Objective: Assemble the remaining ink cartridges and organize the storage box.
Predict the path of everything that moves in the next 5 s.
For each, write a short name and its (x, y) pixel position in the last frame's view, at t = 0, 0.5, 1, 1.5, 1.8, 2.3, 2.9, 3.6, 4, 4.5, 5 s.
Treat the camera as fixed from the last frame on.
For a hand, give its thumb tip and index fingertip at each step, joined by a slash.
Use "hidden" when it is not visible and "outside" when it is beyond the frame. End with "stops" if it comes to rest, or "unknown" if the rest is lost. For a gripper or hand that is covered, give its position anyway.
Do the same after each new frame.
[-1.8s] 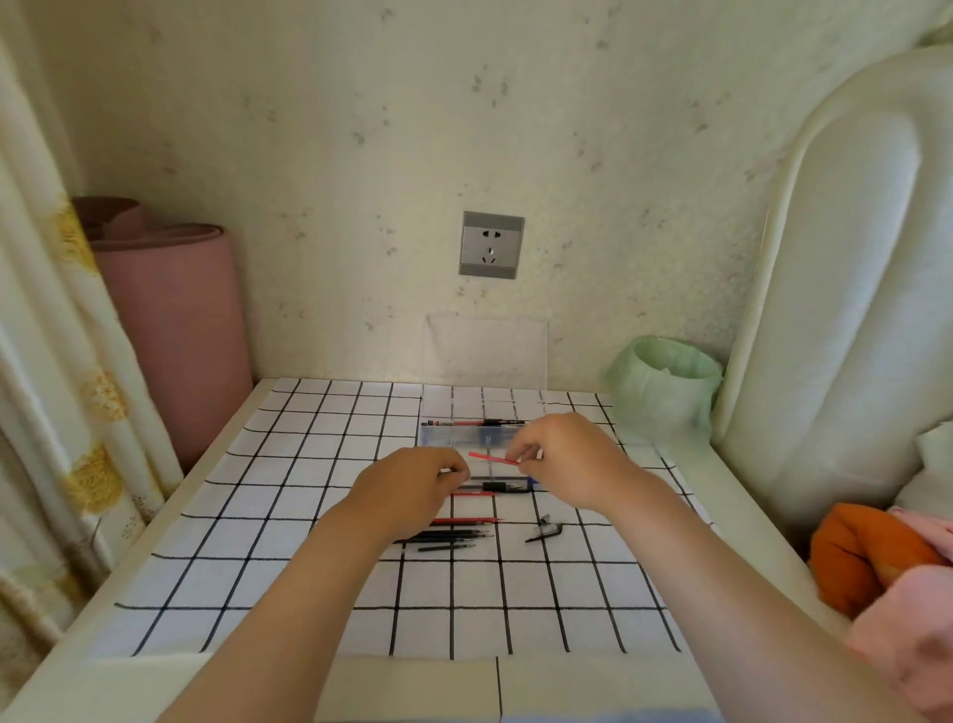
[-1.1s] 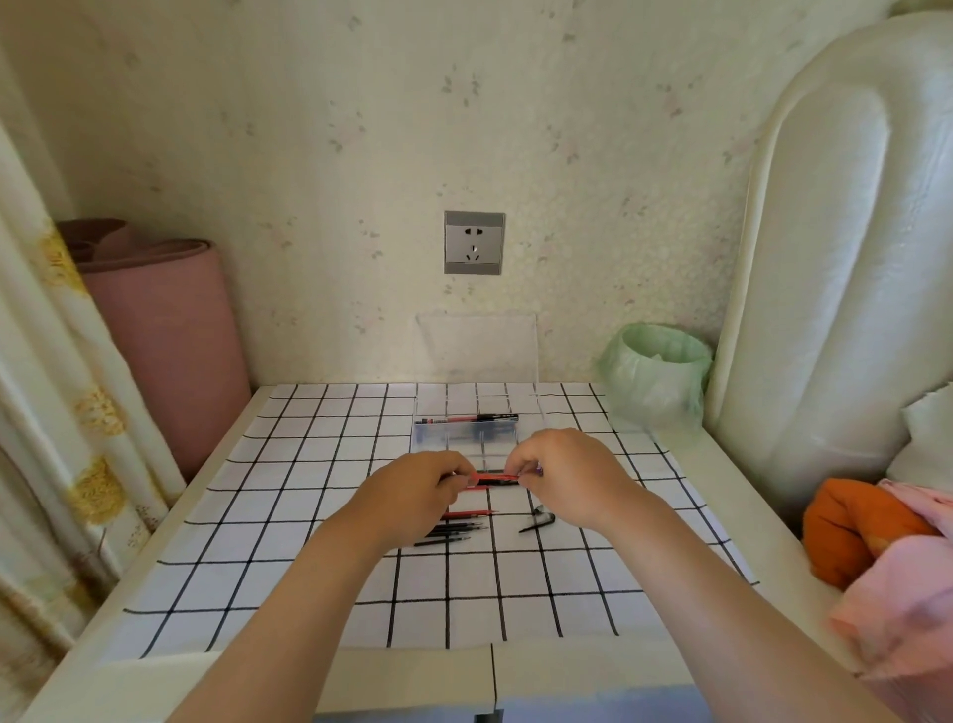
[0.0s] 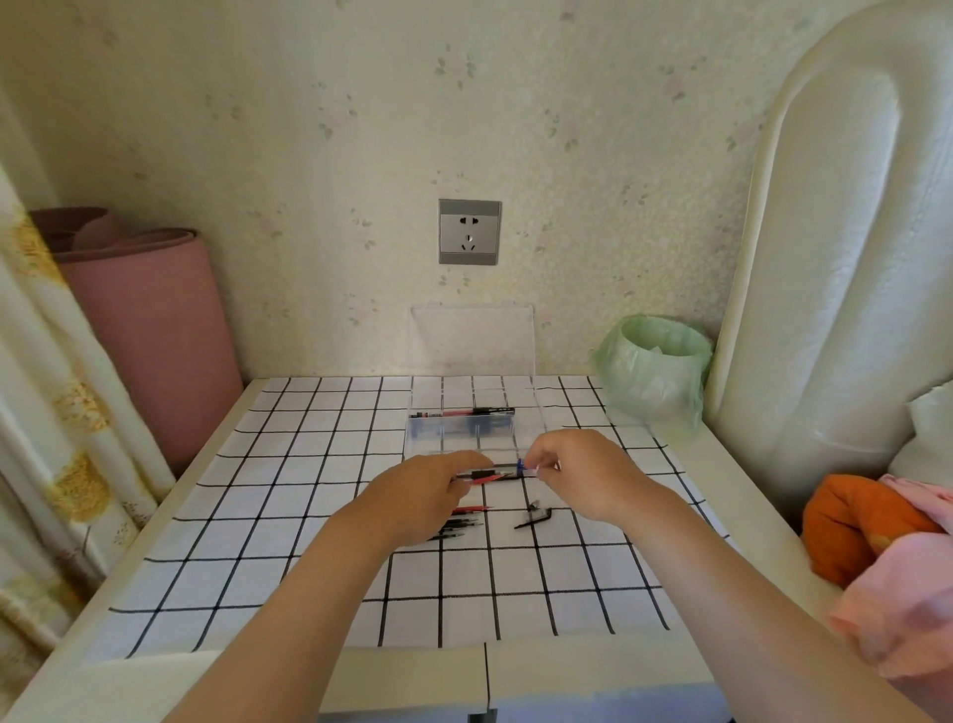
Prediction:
small silver pen tip cone: (533, 505) (528, 507) (497, 480) (483, 482) (485, 482) (485, 483) (484, 488) (485, 486) (492, 485) (491, 483) (483, 480)
clear pen cap with black clip: (535, 519) (535, 519) (535, 519) (535, 519) (535, 519) (535, 519) (535, 519) (535, 519) (531, 522) (513, 493) (503, 482)
left hand: (466, 474)/(493, 459) (468, 481)/(488, 486) (474, 475)/(484, 481) (481, 481)/(484, 479) (475, 486)/(475, 482) (477, 485)/(475, 485) (477, 488)/(477, 488) (476, 485)/(479, 484) (479, 483)/(487, 479) (478, 483)/(485, 479) (472, 479)/(479, 475)
right hand: (541, 466)/(523, 466) (533, 508)/(519, 504) (500, 486)/(492, 480) (486, 487)/(479, 482) (486, 491)/(480, 478) (482, 491)/(485, 476) (481, 481)/(488, 498) (484, 486)/(487, 489) (522, 523)/(521, 497) (517, 500)/(508, 489) (502, 486)/(492, 474)

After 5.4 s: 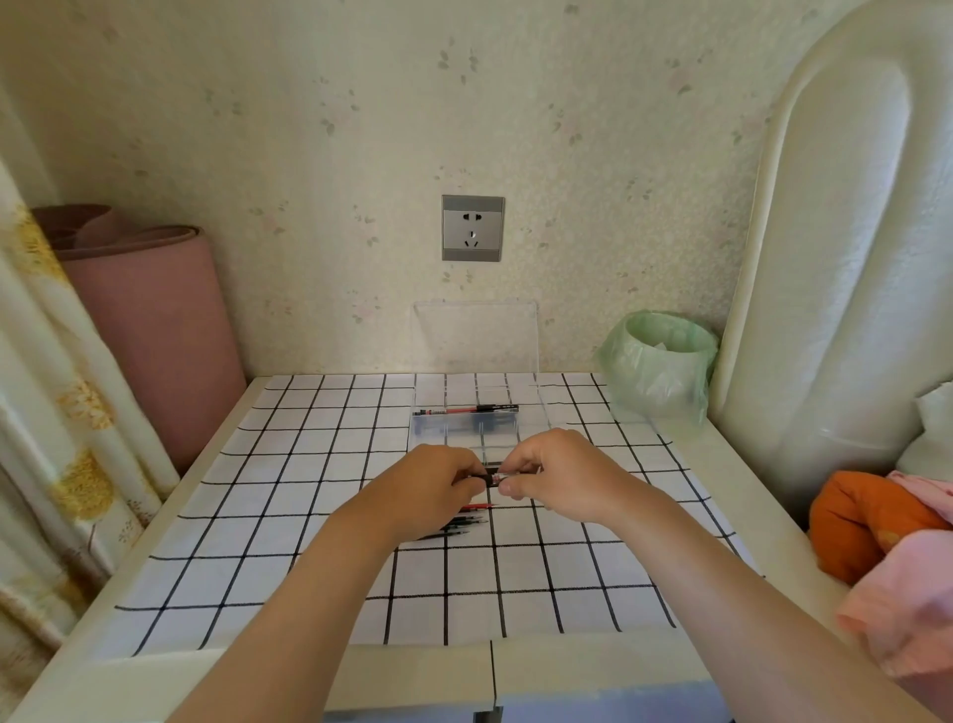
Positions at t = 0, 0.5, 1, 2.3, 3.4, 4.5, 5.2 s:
clear pen with black grip: (474, 477) (477, 491) (503, 432) (457, 408) (465, 408) stops
clear pen cap with black clip: (508, 476) (502, 492) (541, 437) hidden hidden hidden hidden
clear pen with black grip: (492, 471) (492, 471) (492, 471) (492, 471) (494, 469) (472, 478) (471, 486)
clear pen cap with black clip: (512, 471) (512, 471) (512, 471) (512, 471) (512, 466) (494, 475) (519, 506)
left hand: (484, 475)/(488, 479) (485, 492)/(493, 496) (480, 450)/(482, 405) (472, 473)/(475, 422) (493, 475)/(496, 451) (470, 475)/(468, 475) (470, 486)/(473, 481)
right hand: (497, 487)/(497, 482) (496, 495)/(503, 515) (544, 435)/(532, 432) (517, 422)/(488, 412) (504, 464)/(503, 456) (486, 476)/(483, 469) (510, 496)/(501, 478)

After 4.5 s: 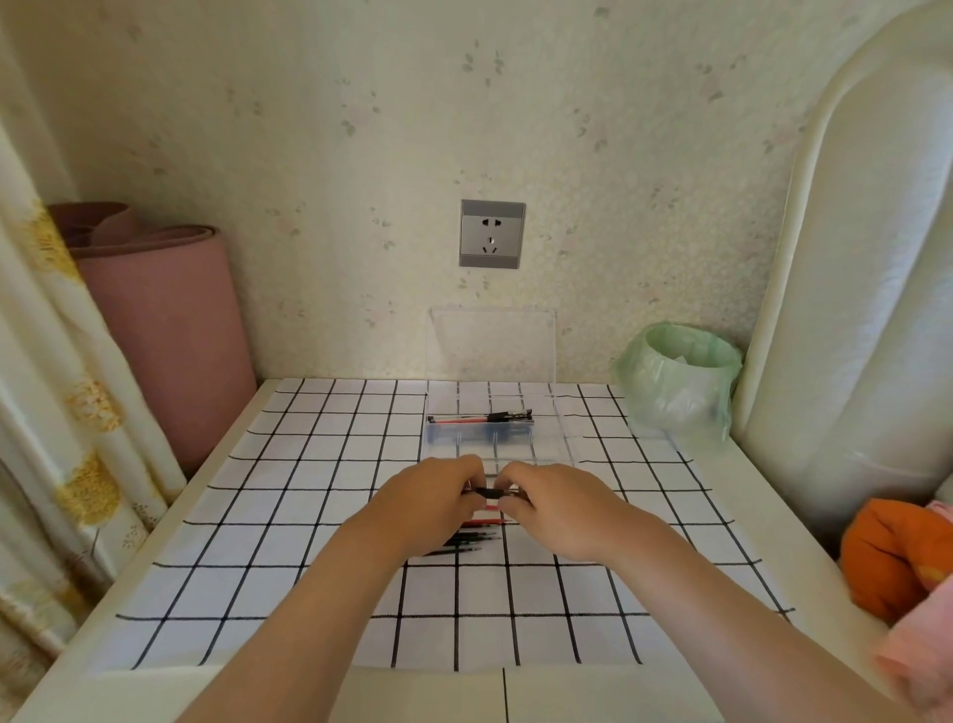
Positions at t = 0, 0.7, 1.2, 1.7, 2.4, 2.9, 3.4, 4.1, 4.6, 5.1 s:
clear pen with black grip: (485, 492) (484, 502) (489, 498) (489, 496) (491, 494) (486, 491) (487, 488) (463, 464) (473, 492) (468, 479)
clear pen cap with black clip: (511, 492) (536, 526) (543, 530) stops
left hand: (484, 489)/(481, 490) (483, 501)/(487, 496) (496, 497)/(499, 492) (489, 485)/(493, 495) (491, 477)/(482, 498) (503, 489)/(494, 492) (497, 482)/(498, 483) (482, 468)/(483, 456) (483, 485)/(484, 482) (487, 491)/(493, 454)
right hand: (501, 492)/(497, 484) (525, 513)/(516, 494) (508, 501)/(508, 506) (505, 496)/(506, 493) (499, 496)/(498, 485) (503, 494)/(505, 489) (504, 494)/(506, 489) (536, 485)/(533, 488) (532, 494)/(527, 493) (530, 510)/(529, 502)

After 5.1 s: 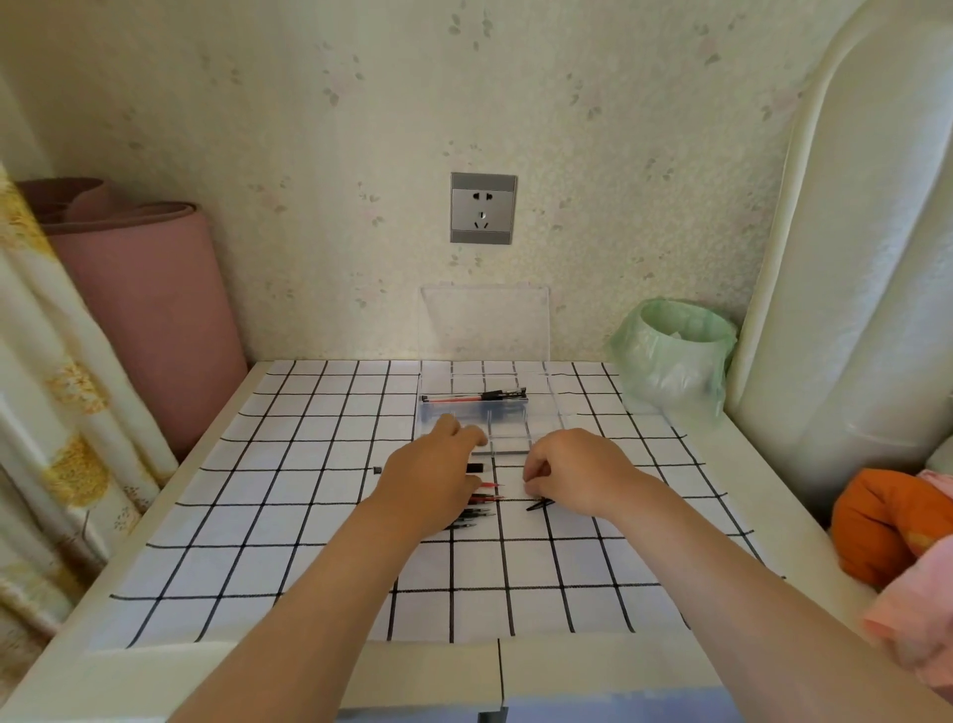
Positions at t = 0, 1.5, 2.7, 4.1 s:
clear pen with black grip: (471, 468) (471, 468) (456, 440) (466, 462)
black ink refill: hidden (481, 419) (515, 444) hidden
left hand: (482, 468)/(487, 432) (478, 444)/(468, 399) (467, 433)/(476, 445) (481, 460)/(499, 450)
right hand: (524, 486)/(524, 478) (494, 423)/(487, 417) (533, 443)/(520, 437) (543, 469)/(526, 468)

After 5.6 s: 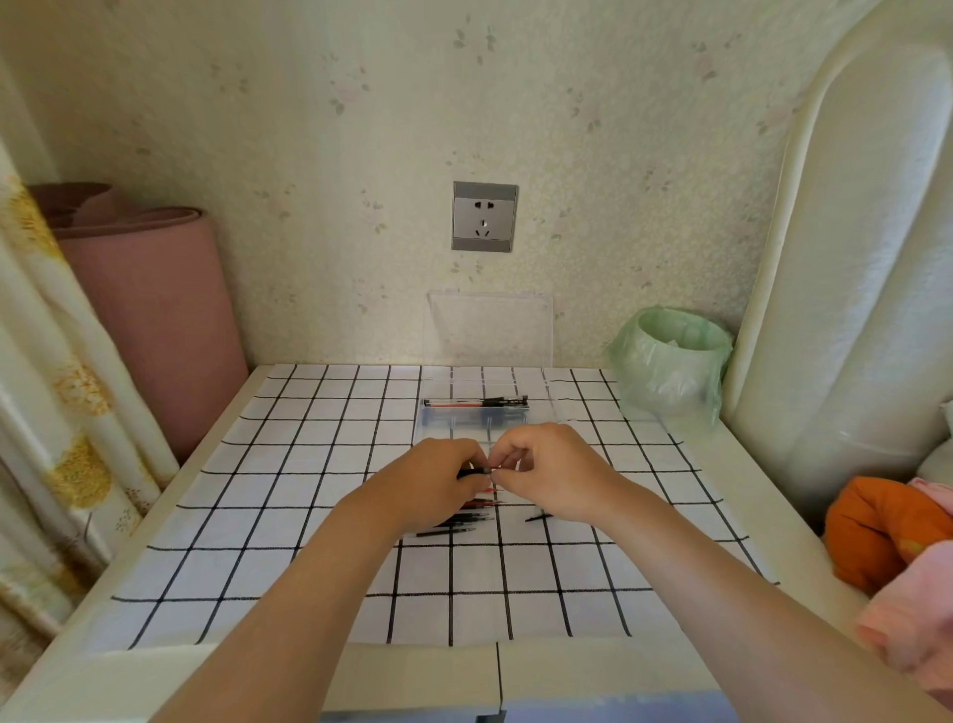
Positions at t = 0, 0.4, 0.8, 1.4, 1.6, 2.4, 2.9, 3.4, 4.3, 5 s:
clear pen with black grip: (469, 473) (470, 472) (473, 474) (473, 472) (472, 473) (471, 473) (474, 472) (483, 466) (520, 412) (470, 399)
clear pen cap with black clip: (539, 516) (539, 516) (539, 516) (539, 516) (539, 516) (540, 515) (519, 477) (513, 466) (556, 414) (505, 401)
left hand: (489, 473)/(491, 469) (484, 475)/(484, 478) (487, 476)/(488, 478) (484, 474)/(487, 477) (483, 474)/(486, 482) (482, 472)/(486, 472) (483, 471)/(487, 475) (486, 464)/(490, 471) (490, 450)/(491, 397) (493, 479)/(488, 419)
right hand: (491, 476)/(487, 469) (491, 471)/(491, 474) (493, 470)/(498, 477) (494, 481)/(493, 470) (494, 480)/(493, 475) (537, 516)/(529, 507) (511, 485)/(511, 474) (497, 470)/(501, 475) (547, 412)/(532, 408) (520, 398)/(502, 383)

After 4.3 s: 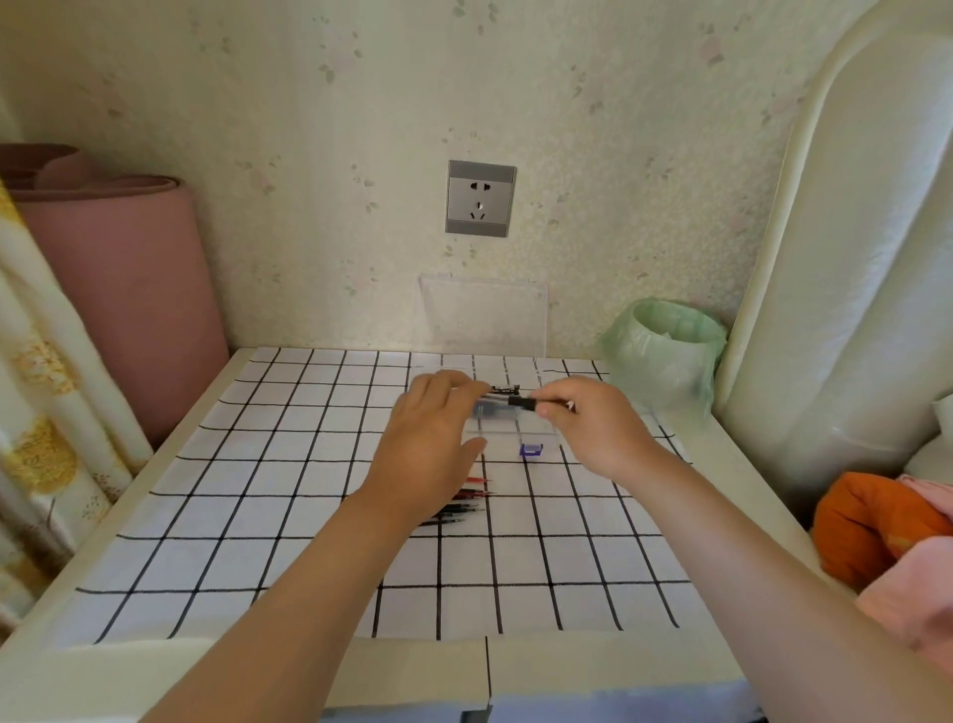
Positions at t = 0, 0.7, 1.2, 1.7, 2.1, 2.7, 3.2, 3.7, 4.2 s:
clear pen with black grip: (514, 401) (461, 388) (451, 387) (463, 387) stops
clear pen cap with black clip: (551, 404) (497, 390) (500, 390) (503, 391) (503, 391) (503, 391) (503, 391) (503, 391) hidden
bunch of red and black refills: (459, 504) (459, 504) (459, 504) (416, 502) (414, 506) (430, 484) (478, 409) (474, 438) (471, 437)
left hand: (482, 439)/(485, 385) (484, 470)/(480, 408) (468, 464)/(464, 419) (399, 522)/(415, 471) (415, 510)/(412, 492) (431, 479)/(419, 474) (467, 444)/(463, 381) (469, 463)/(469, 406) (465, 465)/(458, 408)
right hand: (541, 402)/(526, 397) (512, 387)/(495, 372) (495, 401)/(475, 389) (435, 512)/(427, 474) (442, 492)/(436, 477) (460, 478)/(443, 467) (509, 410)/(499, 403) (483, 438)/(476, 439) (475, 413)/(483, 383)

